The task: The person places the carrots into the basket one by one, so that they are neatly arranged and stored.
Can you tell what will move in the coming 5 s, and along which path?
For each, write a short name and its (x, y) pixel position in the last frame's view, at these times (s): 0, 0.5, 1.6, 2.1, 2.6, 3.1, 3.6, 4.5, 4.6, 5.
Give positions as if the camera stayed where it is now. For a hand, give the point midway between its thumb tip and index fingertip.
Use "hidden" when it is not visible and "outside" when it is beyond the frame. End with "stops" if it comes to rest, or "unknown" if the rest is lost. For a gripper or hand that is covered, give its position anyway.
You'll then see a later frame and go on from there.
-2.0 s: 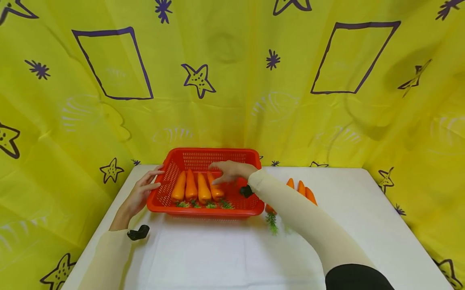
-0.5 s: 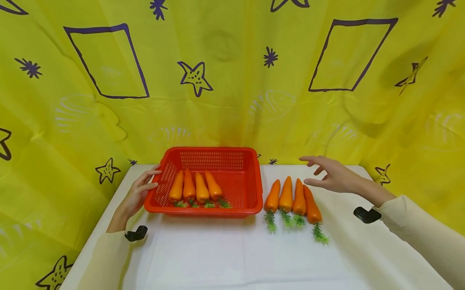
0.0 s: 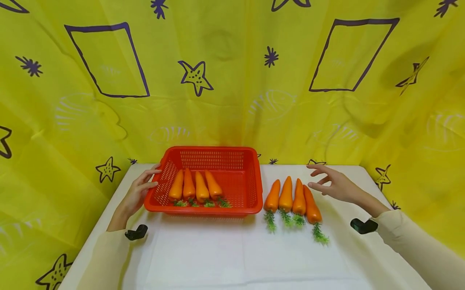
orange toy carrot with green leaves: (312, 205) (312, 205) (312, 207) (314, 205) (321, 190) (322, 178) (318, 175) (256, 159) (250, 159) (234, 170)
right hand: (313, 177) (311, 194) (310, 199) (313, 196) (320, 182) (324, 172) (319, 169) (256, 151) (249, 152) (231, 161)

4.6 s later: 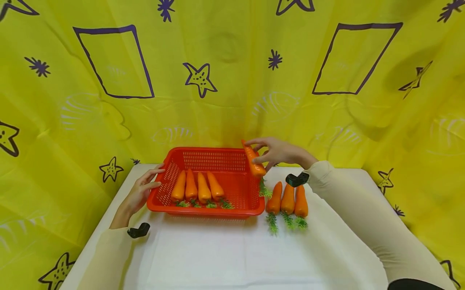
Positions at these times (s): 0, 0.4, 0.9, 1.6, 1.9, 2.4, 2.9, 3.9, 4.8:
orange toy carrot with green leaves: (254, 160) (237, 171) (228, 182) (225, 186) stops
right hand: (252, 154) (234, 163) (223, 174) (221, 180) (222, 180) (223, 177) (234, 172) (284, 160) (307, 170)

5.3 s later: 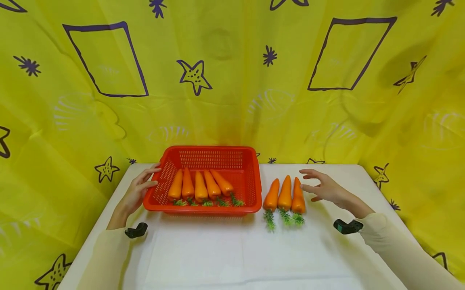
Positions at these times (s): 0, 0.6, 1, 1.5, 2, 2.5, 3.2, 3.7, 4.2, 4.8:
orange toy carrot with green leaves: (298, 197) (298, 198) (298, 197) (298, 197) (297, 198) (301, 193) (303, 174) (296, 163) (263, 159) (216, 166)
right hand: (304, 180) (299, 190) (297, 191) (298, 191) (296, 191) (298, 188) (304, 169) (296, 159) (261, 154) (214, 161)

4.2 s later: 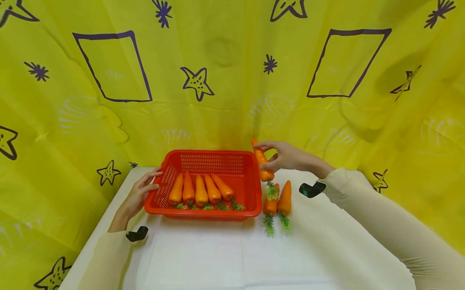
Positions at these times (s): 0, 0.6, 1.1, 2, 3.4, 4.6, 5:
orange toy carrot with green leaves: (263, 163) (218, 170) (190, 179) (180, 183) stops
right hand: (261, 158) (215, 165) (189, 172) (179, 178) (201, 172) (287, 177) (288, 185)

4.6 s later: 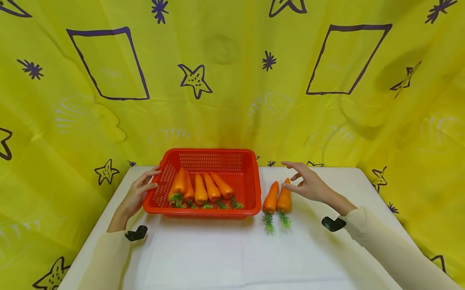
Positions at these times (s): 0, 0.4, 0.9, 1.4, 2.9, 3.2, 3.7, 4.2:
orange toy carrot with green leaves: (285, 198) (285, 198) (281, 196) (282, 195) (293, 181) (294, 172) (284, 167) (259, 163)
right hand: (286, 175) (288, 183) (285, 191) (284, 192) (295, 179) (298, 170) (287, 164) (260, 159)

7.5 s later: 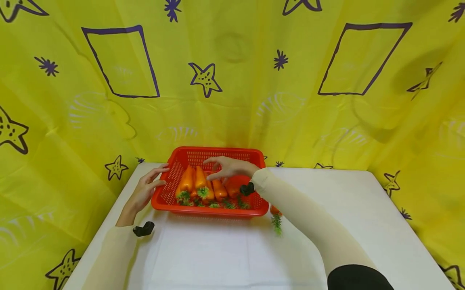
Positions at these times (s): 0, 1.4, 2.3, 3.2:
orange toy carrot with green leaves: (275, 210) (275, 210) (280, 202) (281, 201)
right hand: (208, 172) (283, 177) (279, 196) (281, 196)

